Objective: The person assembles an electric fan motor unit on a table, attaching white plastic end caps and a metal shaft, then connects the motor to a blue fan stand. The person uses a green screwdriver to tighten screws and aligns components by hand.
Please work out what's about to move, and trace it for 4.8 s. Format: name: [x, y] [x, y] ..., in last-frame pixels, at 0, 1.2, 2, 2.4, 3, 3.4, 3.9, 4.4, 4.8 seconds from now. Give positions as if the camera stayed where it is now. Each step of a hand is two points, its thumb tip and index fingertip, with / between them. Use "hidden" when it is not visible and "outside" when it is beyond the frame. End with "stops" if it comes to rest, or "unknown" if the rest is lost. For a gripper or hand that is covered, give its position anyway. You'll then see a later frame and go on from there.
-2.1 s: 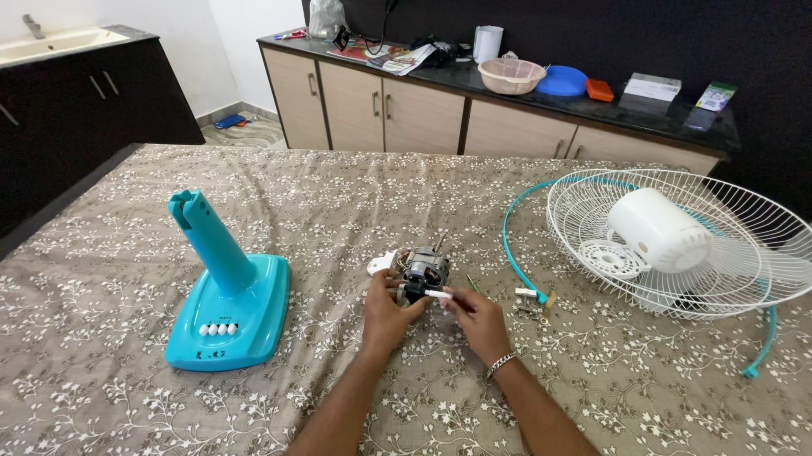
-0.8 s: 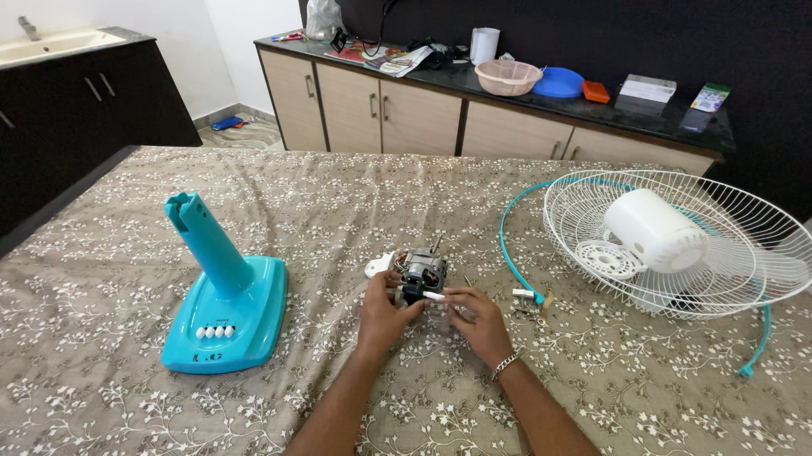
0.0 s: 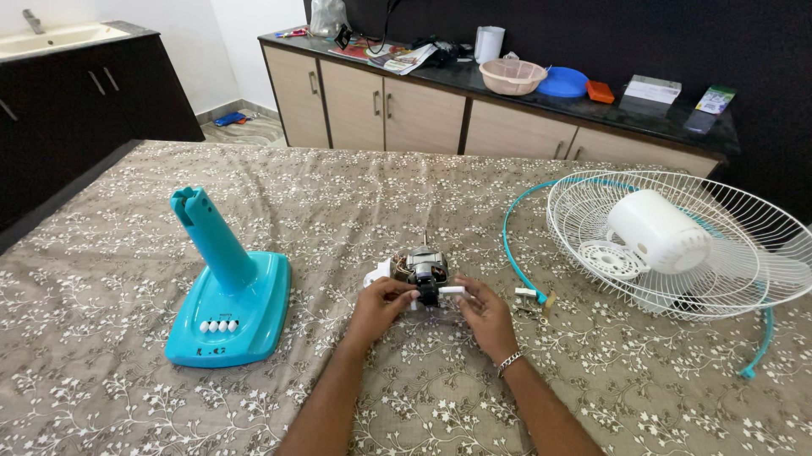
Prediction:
left hand: [414, 300]/[413, 292] [443, 317]/[408, 322] [431, 303]/[401, 325] [432, 304]/[406, 319] stops
right hand: [459, 298]/[457, 281] [458, 299]/[454, 290] [448, 312]/[451, 284] [452, 303]/[457, 281] [450, 303]/[444, 288] stops

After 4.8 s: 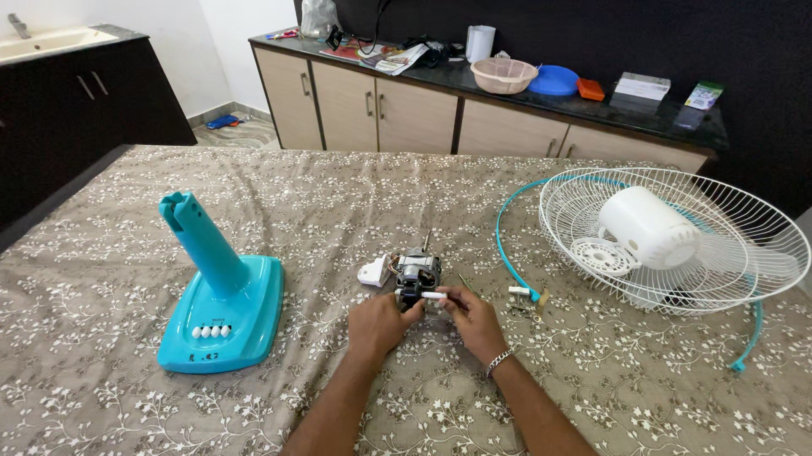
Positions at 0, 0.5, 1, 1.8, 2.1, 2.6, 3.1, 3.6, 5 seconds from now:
left hand: [424, 304]/[396, 315] [420, 302]/[397, 316] [372, 275]/[356, 262] [382, 279]/[375, 282] [389, 287]/[378, 276] [399, 317]/[381, 266] [394, 302]/[375, 267] [403, 310]/[384, 263] [392, 289]/[387, 282]
right hand: [441, 301]/[438, 290] [445, 298]/[447, 277] [454, 292]/[458, 283] [441, 300]/[466, 271] [470, 298]/[488, 277] [484, 286]/[494, 289] [488, 282]/[494, 270] [480, 297]/[489, 274] [460, 294]/[469, 297]

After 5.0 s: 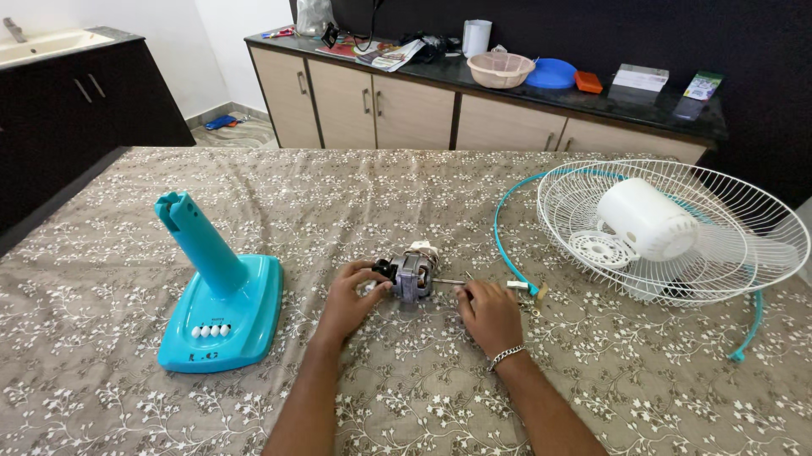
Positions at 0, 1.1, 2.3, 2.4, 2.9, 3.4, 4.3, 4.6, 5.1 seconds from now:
fan motor with white plastic bracket and knob: [411, 275] [419, 280] [419, 277] [418, 278] [423, 270] stops
left hand: [390, 287]/[386, 280] [376, 277]/[371, 273] [393, 309]/[384, 268] [392, 309]/[383, 268] [404, 299]/[381, 265] [413, 302]/[383, 268] [404, 299]/[365, 263] [404, 299]/[364, 263] [395, 311]/[369, 260]
right hand: [458, 291]/[468, 294] [464, 286]/[471, 291] [442, 303]/[460, 280] [435, 323]/[449, 289] [446, 299]/[460, 287] [449, 297]/[461, 301] [441, 305]/[457, 308] stops

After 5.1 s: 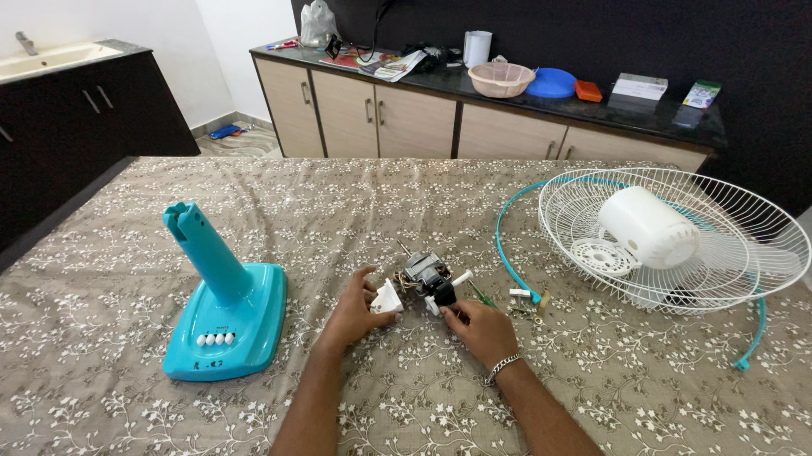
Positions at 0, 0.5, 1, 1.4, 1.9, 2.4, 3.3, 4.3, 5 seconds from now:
fan motor with white plastic bracket and knob: [428, 275] [426, 277] [426, 276] [428, 277] [433, 278] [433, 278] [414, 277] stops
left hand: [398, 319]/[372, 268] [381, 290]/[369, 272] [383, 289]/[374, 285] [402, 306]/[380, 278] [405, 303]/[385, 264] [406, 305]/[384, 269] [422, 323]/[398, 274] [399, 315]/[390, 281] [376, 289]/[373, 284]
right hand: [444, 312]/[455, 315] [452, 302]/[466, 303] [454, 304]/[461, 308] [463, 298]/[476, 265] [464, 299]/[477, 271] [456, 306]/[480, 283] [520, 304]/[525, 292] [534, 291]/[538, 287] [450, 323]/[448, 301]

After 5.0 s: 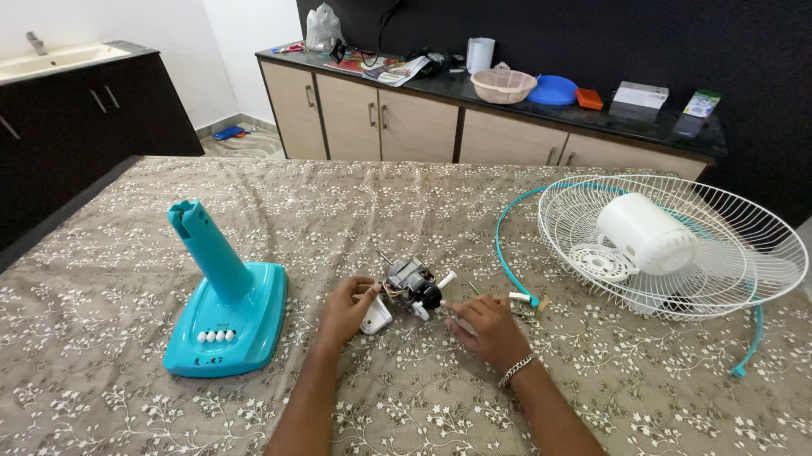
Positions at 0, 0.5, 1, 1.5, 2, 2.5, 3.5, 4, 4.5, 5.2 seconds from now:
left hand: [375, 291]/[372, 286] [368, 288]/[357, 284] [366, 292]/[359, 282] [371, 291]/[344, 272] [396, 327]/[388, 316] [377, 311]/[375, 302] [375, 293]/[368, 282] [398, 295]/[380, 273] [406, 334]/[389, 266] [386, 304]/[362, 269]
right hand: [448, 326]/[446, 304] [461, 315]/[470, 301] [417, 363]/[431, 320] [419, 359]/[427, 321] [440, 325]/[444, 305] [441, 323]/[447, 310] [438, 326]/[439, 304] [443, 327]/[445, 313] [516, 305]/[527, 295] [511, 302]/[520, 297]

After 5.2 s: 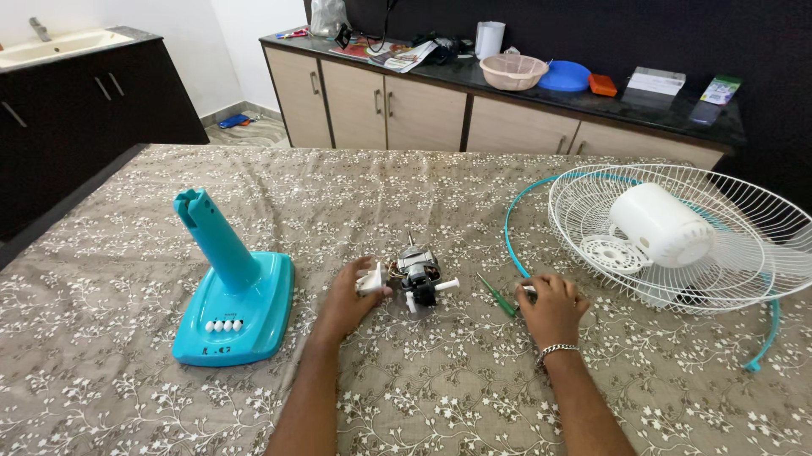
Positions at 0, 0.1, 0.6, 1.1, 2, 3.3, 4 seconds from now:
left hand: [391, 294]/[366, 260] [382, 284]/[364, 258] [374, 279]/[361, 255] [374, 281]/[361, 257] [429, 335]/[413, 280] [423, 314]/[408, 267] [425, 312]/[408, 261]
right hand: [517, 292]/[526, 287] [516, 290]/[522, 289] [513, 288]/[521, 287] [513, 289]/[521, 287] [512, 289]/[518, 287] [551, 295]/[558, 283] [546, 312]/[559, 311]

